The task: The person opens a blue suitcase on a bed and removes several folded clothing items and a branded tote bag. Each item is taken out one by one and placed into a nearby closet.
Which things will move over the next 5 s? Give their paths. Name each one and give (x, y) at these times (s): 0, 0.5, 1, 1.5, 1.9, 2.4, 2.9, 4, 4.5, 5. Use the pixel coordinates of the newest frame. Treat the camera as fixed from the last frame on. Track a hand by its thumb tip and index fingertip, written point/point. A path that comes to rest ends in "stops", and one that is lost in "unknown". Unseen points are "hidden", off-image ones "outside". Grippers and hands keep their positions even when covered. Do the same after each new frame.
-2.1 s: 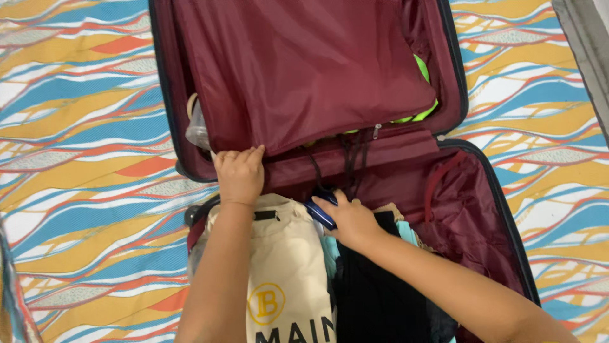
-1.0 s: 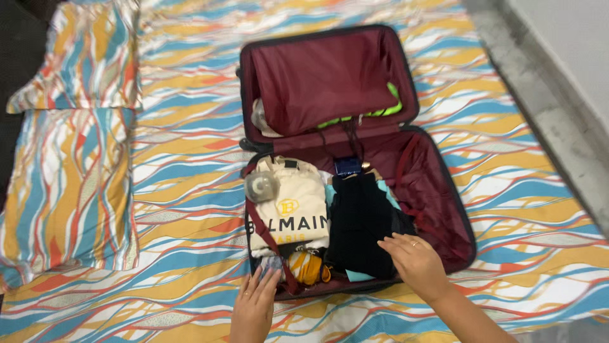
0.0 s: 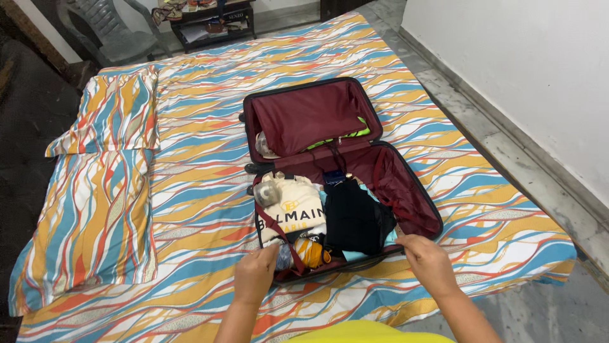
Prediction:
cream Balmain T-shirt: (293, 205) (293, 205) (293, 205) (293, 205) (293, 205) (293, 205) (293, 205) (305, 210) stops
clear plastic sandal: (268, 193) (268, 193) (276, 192) (282, 180) (285, 177) (295, 160) hidden hidden hidden hidden
maroon suitcase divider flap: (306, 116) (306, 116) (306, 116) (306, 116) (306, 116) (320, 116) (317, 116) (321, 121) stops
maroon suitcase strap: (273, 226) (273, 226) (273, 226) (273, 226) (273, 226) (273, 226) (273, 226) (273, 226) (281, 260) (248, 270)
left hand: (277, 254)/(277, 249) (279, 241)/(276, 231) (281, 204)/(259, 183) (295, 198)/(278, 173) (293, 188)/(274, 170) (298, 176)/(292, 155) (311, 169)/(310, 159) (298, 246)/(293, 226) (281, 264)/(277, 256) (250, 278)/(245, 266)
right hand: (406, 247)/(401, 240) (380, 222)/(373, 217) (287, 192)/(277, 184) (284, 194)/(279, 173) (283, 164)/(280, 158) (294, 133)/(292, 129) (281, 152)/(277, 147) (315, 237)/(305, 224) (317, 251)/(304, 230) (354, 217)/(349, 210)

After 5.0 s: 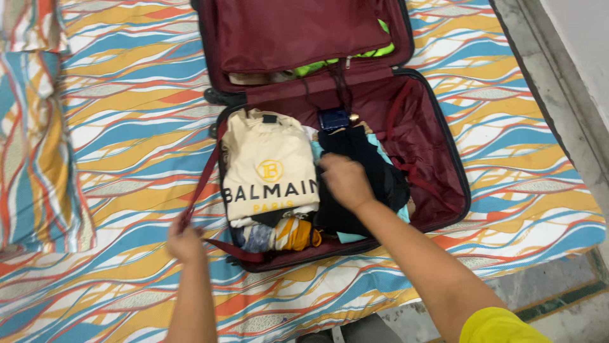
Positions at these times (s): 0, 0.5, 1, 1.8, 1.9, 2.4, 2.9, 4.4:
cream Balmain T-shirt: (270, 167) (270, 167) (270, 167) (270, 167) (271, 137) (266, 142) (312, 199) (332, 321)
maroon suitcase strap: (186, 221) (213, 140) stops
maroon suitcase strap: (400, 160) (394, 154) (466, 151) (446, 107) (446, 107) (446, 107) (446, 107) hidden
left hand: (191, 225)/(185, 210) (227, 191)/(203, 181) (300, 167)/(294, 143) (299, 184)/(294, 154) (295, 184)/(293, 156) (276, 166)/(284, 155) (324, 261)/(343, 240) (271, 324)/(283, 296)
right hand: (328, 177)/(324, 164) (404, 157)/(396, 149) (479, 151)/(497, 146) (412, 169)/(421, 153) (395, 176)/(397, 162) (323, 176)/(309, 182) (333, 169)/(301, 164) (423, 294)/(365, 282)

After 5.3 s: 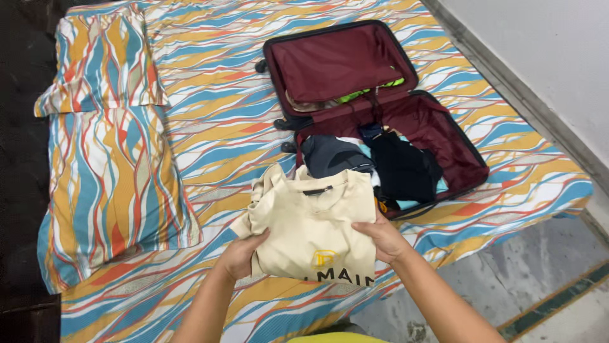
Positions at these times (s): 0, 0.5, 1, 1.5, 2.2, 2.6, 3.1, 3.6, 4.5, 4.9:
cream Balmain T-shirt: (314, 229) (310, 212) (344, 234) outside hidden hidden outside outside hidden hidden
left hand: (268, 233)/(277, 223) (260, 203)/(273, 197) (297, 204)/(314, 202) (350, 261)/(364, 270) outside unknown
right hand: (353, 227)/(348, 202) (356, 224)/(353, 203) (380, 268)/(411, 250) outside unknown

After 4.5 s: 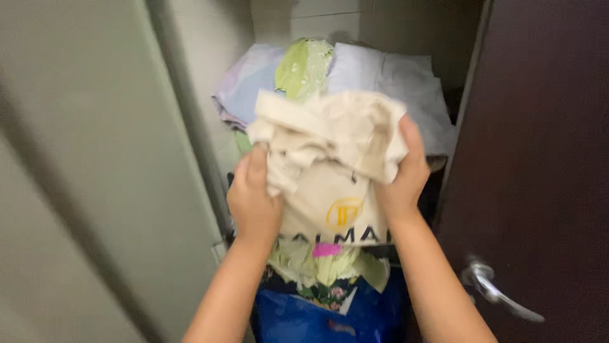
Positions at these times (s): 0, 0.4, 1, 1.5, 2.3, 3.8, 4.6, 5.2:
cream Balmain T-shirt: (328, 171) (372, 77) (375, 103) (396, 90) stops
left hand: (274, 181)/(263, 142) (325, 59)/(324, 20) (345, 81)/(319, 59) (311, 89)/(287, 62) unknown
right hand: (376, 143)/(406, 117) (428, 37)/(453, 1) (398, 68)/(410, 60) (338, 54)/(343, 25) outside unknown

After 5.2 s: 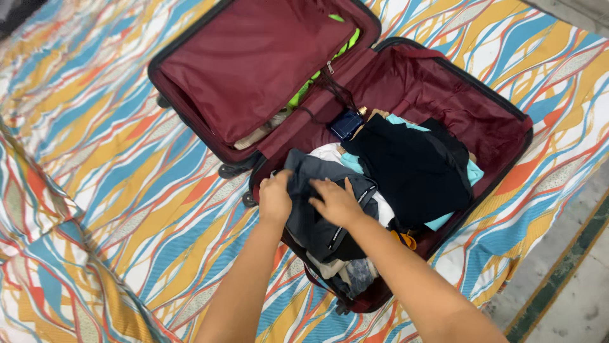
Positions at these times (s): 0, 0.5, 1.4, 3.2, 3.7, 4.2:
dark grey zippered garment: (324, 205) (298, 281) hidden hidden hidden hidden
left hand: (282, 188)/(289, 173) (272, 319)/(287, 319) unknown
right hand: (312, 203)/(312, 181) (328, 243)/(315, 226) unknown

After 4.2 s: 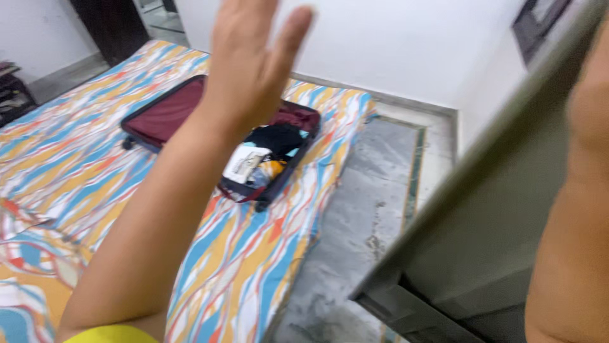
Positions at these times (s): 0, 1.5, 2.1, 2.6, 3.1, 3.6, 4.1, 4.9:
white printed T-shirt: (245, 162) (245, 162) (245, 162) (247, 159) (247, 149) (252, 174) (338, 203) hidden
left hand: (272, 23)/outside (245, 160)/(230, 146) (282, 188)/(267, 173) (256, 174)/(259, 174) (237, 136)/(237, 135) (257, 132)/(258, 132) (339, 157)/(345, 153) outside
right hand: (496, 53)/(531, 10) (278, 147)/(270, 139) (282, 172)/(267, 168) (277, 170)/(264, 166) (268, 137)/(260, 135) (279, 133)/(282, 114) (341, 205)/(360, 166) unknown

